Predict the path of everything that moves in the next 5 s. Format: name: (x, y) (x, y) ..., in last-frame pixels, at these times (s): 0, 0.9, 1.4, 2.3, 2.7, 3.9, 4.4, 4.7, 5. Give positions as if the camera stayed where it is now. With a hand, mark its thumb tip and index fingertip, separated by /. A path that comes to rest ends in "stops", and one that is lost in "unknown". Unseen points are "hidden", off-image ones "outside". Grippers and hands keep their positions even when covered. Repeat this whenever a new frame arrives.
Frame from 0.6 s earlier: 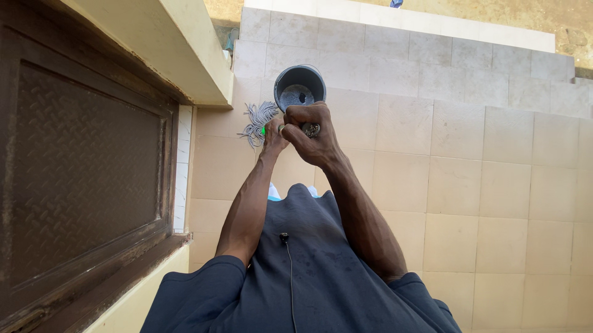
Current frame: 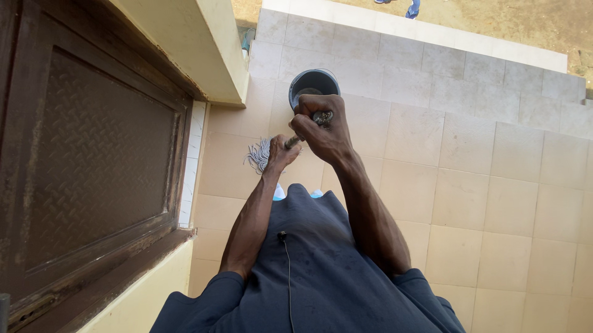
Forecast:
string mop with wooden handle: (283, 148) (264, 124) (253, 120) (242, 108) (250, 111) (263, 58) (270, 54) (270, 31) (276, 22)
left hand: (299, 144)/(291, 150) (289, 125)/(285, 125) (287, 120)/(277, 122) (279, 106)/(277, 102) (283, 114)/(277, 116) (294, 74)/(286, 79) (300, 81)/(290, 83) (301, 59)/(293, 61) (303, 53)/(296, 55)
right hand: (297, 119)/(313, 128) (274, 102)/(296, 120) (250, 106)/(275, 113) (229, 106)/(242, 112) (244, 85)/(262, 94) (269, 11)/(282, 23) outside/(292, 5) outside outside

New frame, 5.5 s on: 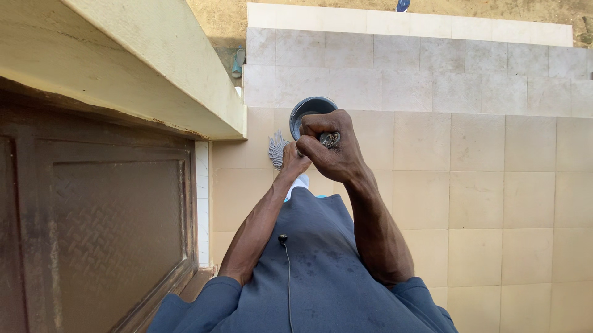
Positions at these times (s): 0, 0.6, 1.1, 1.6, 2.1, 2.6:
string mop with wooden handle: (291, 151) (277, 116) (266, 132) (231, 107) (222, 89) (218, 105)
left hand: (318, 149)/(309, 151) (295, 117)/(290, 124) (294, 134)/(285, 136) (266, 123)/(256, 122) (259, 103)/(251, 104) (258, 113)/(251, 117)
right hand: (307, 138)/(325, 145) (290, 127)/(304, 132) (277, 123)/(294, 132) (214, 102)/(230, 108) (189, 85)/(212, 93) (191, 80)/(217, 88)

